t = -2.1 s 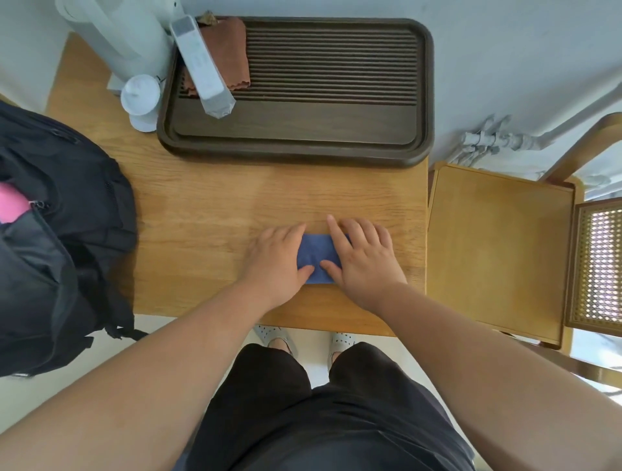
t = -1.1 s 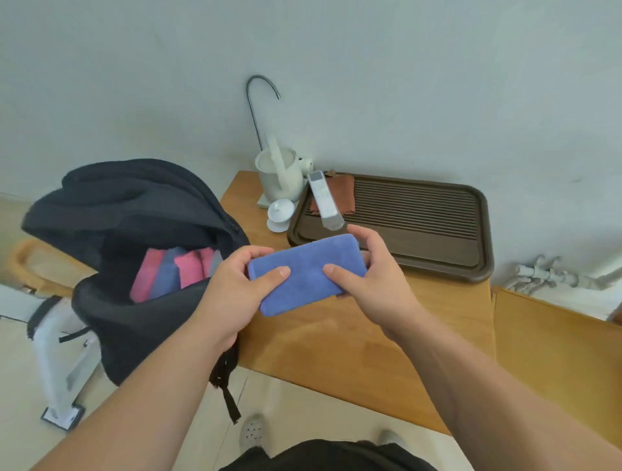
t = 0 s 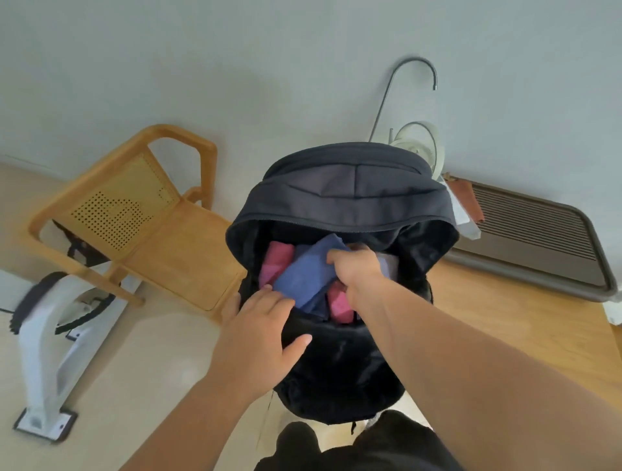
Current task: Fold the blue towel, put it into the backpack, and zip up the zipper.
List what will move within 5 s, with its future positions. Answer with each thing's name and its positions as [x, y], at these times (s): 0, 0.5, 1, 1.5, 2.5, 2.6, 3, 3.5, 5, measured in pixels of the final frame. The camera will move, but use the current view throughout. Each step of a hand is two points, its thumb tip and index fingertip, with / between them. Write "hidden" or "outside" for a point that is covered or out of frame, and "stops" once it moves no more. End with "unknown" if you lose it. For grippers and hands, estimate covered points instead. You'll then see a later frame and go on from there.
folded blue towel: [309, 275] [279, 271] [284, 271] [277, 274] [283, 278] stops
black backpack: [340, 277] [349, 270] [346, 276] [343, 275] [324, 277] [323, 277] [321, 275] [329, 277] [323, 276]
left hand: [305, 333]/[291, 308] [292, 347]/[286, 314] [288, 341]/[281, 327] [285, 337]/[279, 331] [390, 331]/[373, 307] [415, 325]/[396, 301] [418, 313]/[418, 281] [423, 313]/[412, 281] [421, 296]/[430, 290]
right hand: [329, 255]/[334, 250] [281, 263]/[294, 237] [304, 308]/[279, 281] [293, 311]/[269, 282] [419, 273]/[424, 293] [448, 274]/[439, 280] [422, 286]/[415, 283] [423, 279]/[413, 284] [444, 276]/[446, 295]

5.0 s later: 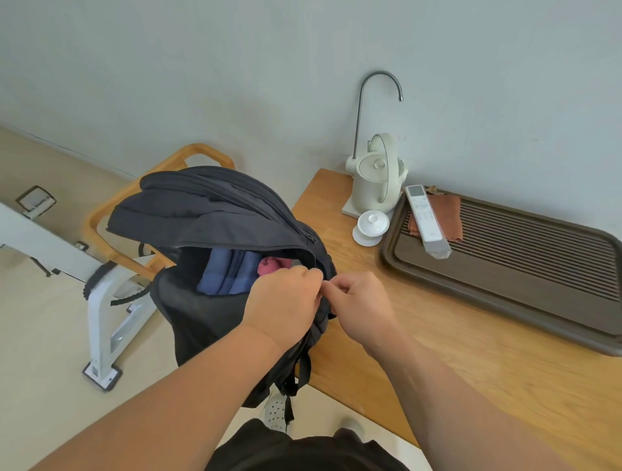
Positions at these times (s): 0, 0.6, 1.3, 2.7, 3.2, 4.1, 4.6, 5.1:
black backpack: [231, 272] [241, 276] [253, 271] [271, 287] [243, 250] [201, 251] [211, 249] [213, 246]
left hand: [308, 301]/[307, 295] [296, 285]/[289, 303] [319, 262]/[313, 286] [302, 221]/[295, 245] [271, 177]/[259, 198] [182, 198]/[182, 217] [164, 219]/[149, 233] [160, 217]/[149, 230]
right hand: [324, 283]/[331, 303] [301, 294]/[296, 277] [354, 274]/[345, 274] [315, 250]/[319, 245] [295, 207]/[306, 207] [202, 210]/[225, 220] [241, 223]/[254, 236] [178, 215]/[184, 220]

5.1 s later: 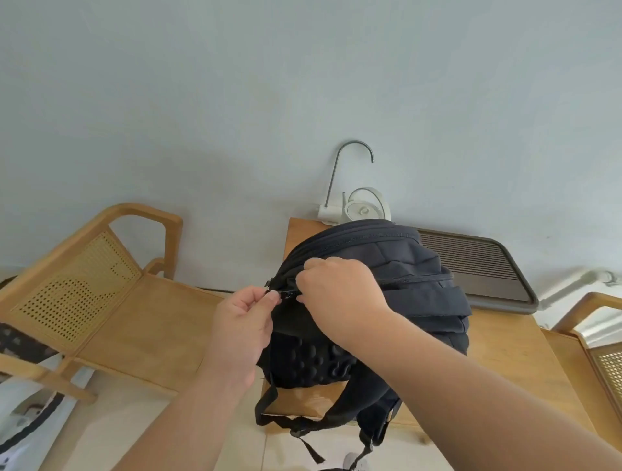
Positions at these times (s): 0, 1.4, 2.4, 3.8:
black backpack: [364, 306] [403, 315] [384, 317] [358, 346]
left hand: [275, 292]/[282, 308] [356, 268]/[368, 266] [266, 312]/[272, 318] [301, 272]/[300, 255]
right hand: [301, 286]/[305, 290] [385, 275]/[391, 285] [333, 276]/[346, 291] [387, 285]/[400, 251]

